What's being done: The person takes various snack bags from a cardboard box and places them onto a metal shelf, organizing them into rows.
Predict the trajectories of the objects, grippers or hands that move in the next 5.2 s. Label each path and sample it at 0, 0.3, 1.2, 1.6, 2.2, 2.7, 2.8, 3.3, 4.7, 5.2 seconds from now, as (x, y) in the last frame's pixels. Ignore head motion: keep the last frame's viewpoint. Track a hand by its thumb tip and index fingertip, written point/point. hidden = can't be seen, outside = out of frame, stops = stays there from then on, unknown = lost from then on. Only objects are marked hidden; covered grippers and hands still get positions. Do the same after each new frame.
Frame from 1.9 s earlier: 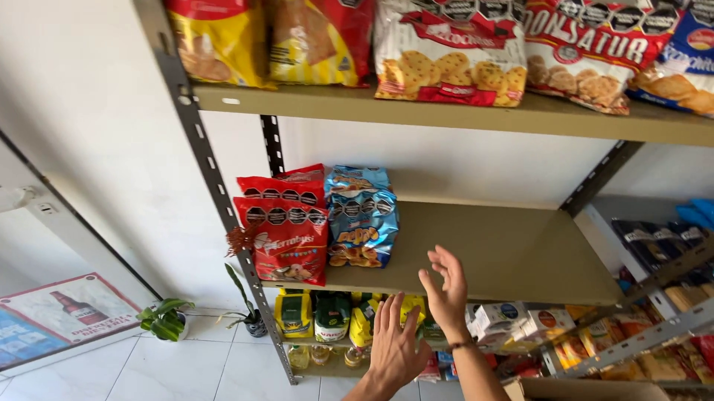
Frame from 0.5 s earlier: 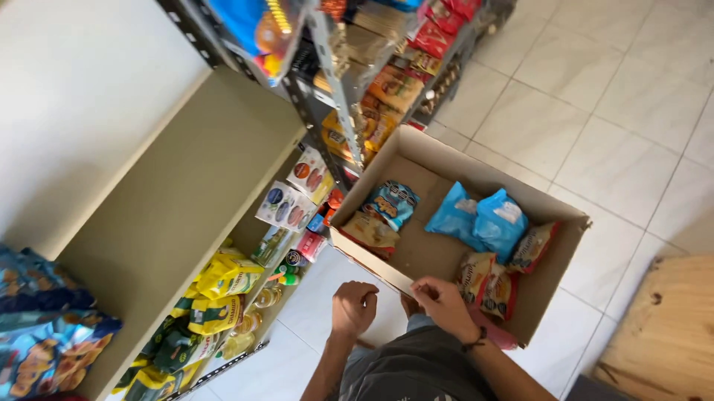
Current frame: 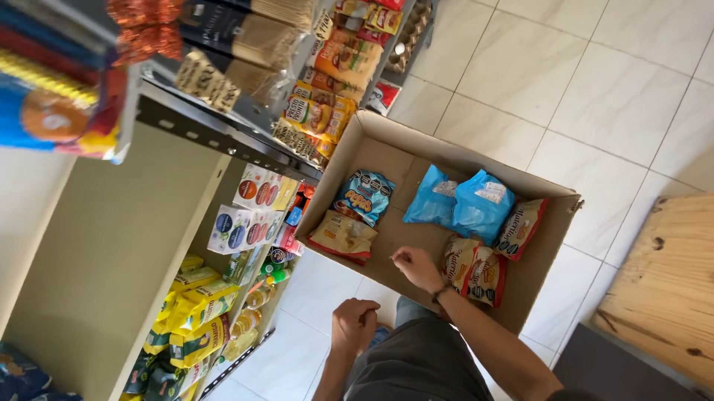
blue Pepas cookie bag: (365, 196) (365, 196) (361, 185) (376, 195) (391, 251) (402, 260) (400, 259) (320, 291) outside outside
left hand: (365, 309)/(379, 309) (369, 313)/(381, 311) (368, 295)/(374, 289) (357, 264)/(359, 255) (370, 244)/(359, 239) (371, 233)/(366, 215) (357, 252)/(354, 217) (321, 336)/(311, 284) outside outside
right hand: (393, 258)/(391, 263) (386, 231)/(383, 233) (371, 201)/(383, 209) (397, 204)/(395, 202) (416, 232)/(433, 246) (421, 246)/(407, 243) (419, 246)/(405, 244) (350, 248)/(341, 251) outside outside

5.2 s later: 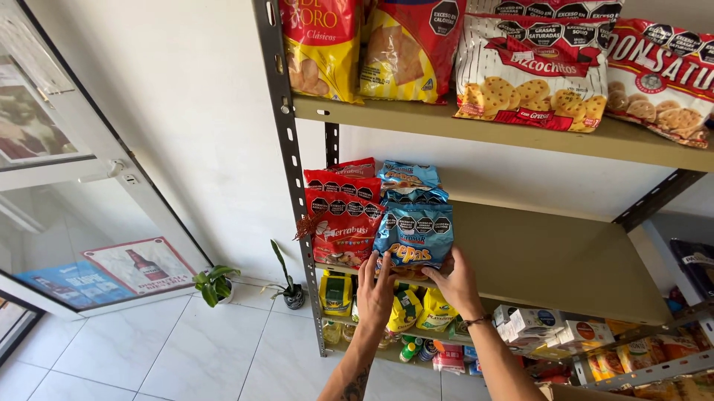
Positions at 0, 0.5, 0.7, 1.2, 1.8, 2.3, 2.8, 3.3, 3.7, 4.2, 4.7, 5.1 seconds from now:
left hand: (393, 273)/(387, 252) (383, 272)/(388, 252) (379, 276)/(386, 254) (379, 275)/(386, 261) (377, 281)/(382, 272) (378, 269)/(382, 264) (376, 274)/(380, 266) (386, 283)/(385, 274) (408, 311)/(408, 305) (512, 376)/(513, 371) outside outside
right hand: (417, 267)/(439, 253) (417, 265)/(439, 250) (418, 269)/(441, 250) (427, 274)/(445, 253) (429, 278)/(449, 256) (424, 273)/(445, 254) (423, 274)/(444, 253) (428, 282)/(450, 260) (447, 311)/(466, 287) (537, 382)/(556, 365) outside outside

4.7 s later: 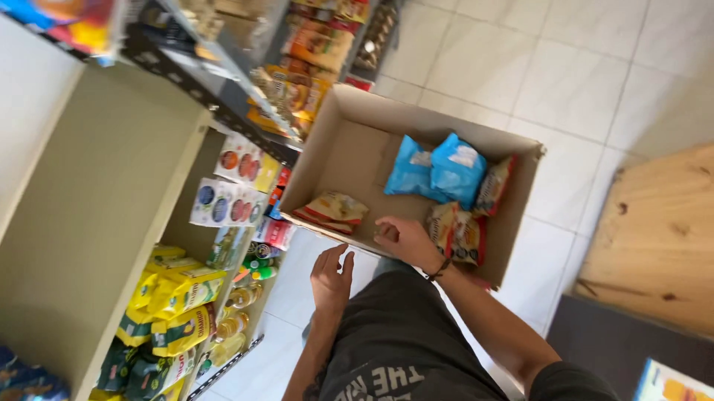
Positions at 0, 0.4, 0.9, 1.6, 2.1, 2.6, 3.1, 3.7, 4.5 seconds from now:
light blue Diversión cookie bag: (457, 170) (457, 170) (457, 170) (479, 171) (466, 192) (403, 202) (275, 247) (68, 310) (21, 297)
left hand: (348, 253)/(345, 247) (382, 250)/(379, 244) (405, 243)/(400, 241) (411, 227)/(405, 230) (440, 195)/(413, 158) (399, 237)/(394, 204) (262, 285)/(262, 255) (50, 375)/(32, 363) (168, 360)/(147, 345)
right hand: (377, 237)/(377, 221) (425, 236)/(425, 229) (448, 202)/(453, 199) (479, 180)/(475, 179) (516, 181)/(509, 189) (450, 147)/(440, 162) (281, 258)/(277, 227) (44, 338)/(49, 285) outside

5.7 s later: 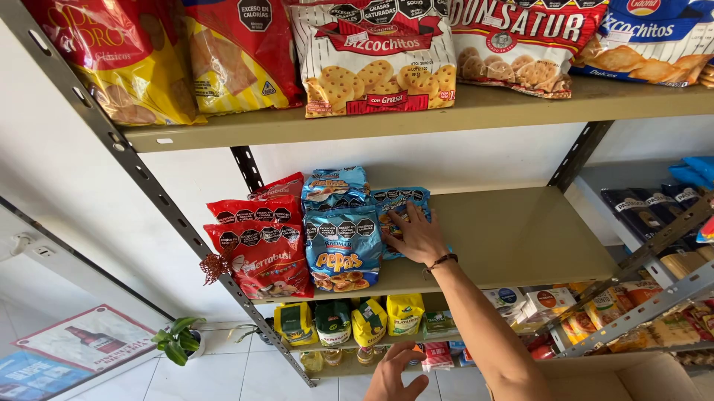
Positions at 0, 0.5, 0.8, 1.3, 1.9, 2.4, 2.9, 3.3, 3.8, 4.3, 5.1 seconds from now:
left hand: (425, 378)/(426, 357) (429, 385)/(431, 363) (435, 387)/(438, 366) (469, 389)/(476, 363) outside outside outside outside outside outside outside
right hand: (382, 235)/(388, 211) (395, 238)/(398, 221) (402, 255)/(403, 241) (465, 349)/(456, 333) outside outside outside outside outside outside outside

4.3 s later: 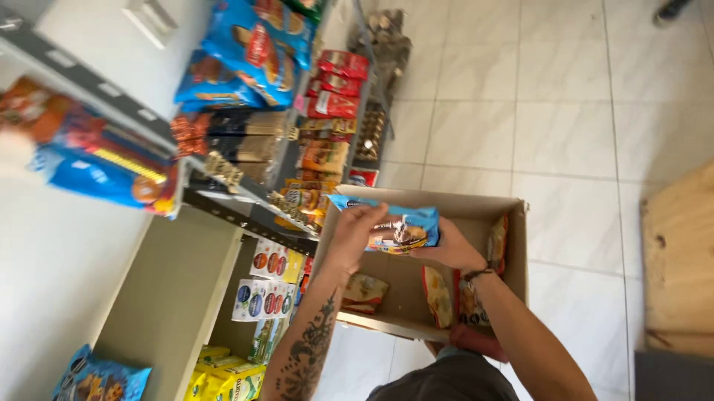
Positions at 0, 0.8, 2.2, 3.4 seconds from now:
light blue Diversión cookie bag: (390, 226) (323, 242) outside outside
left hand: (384, 208)/(382, 223) (326, 307)/(317, 258) outside outside
right hand: (409, 258)/(409, 222) (358, 278)/(342, 244) outside/(122, 397) outside/(144, 374)

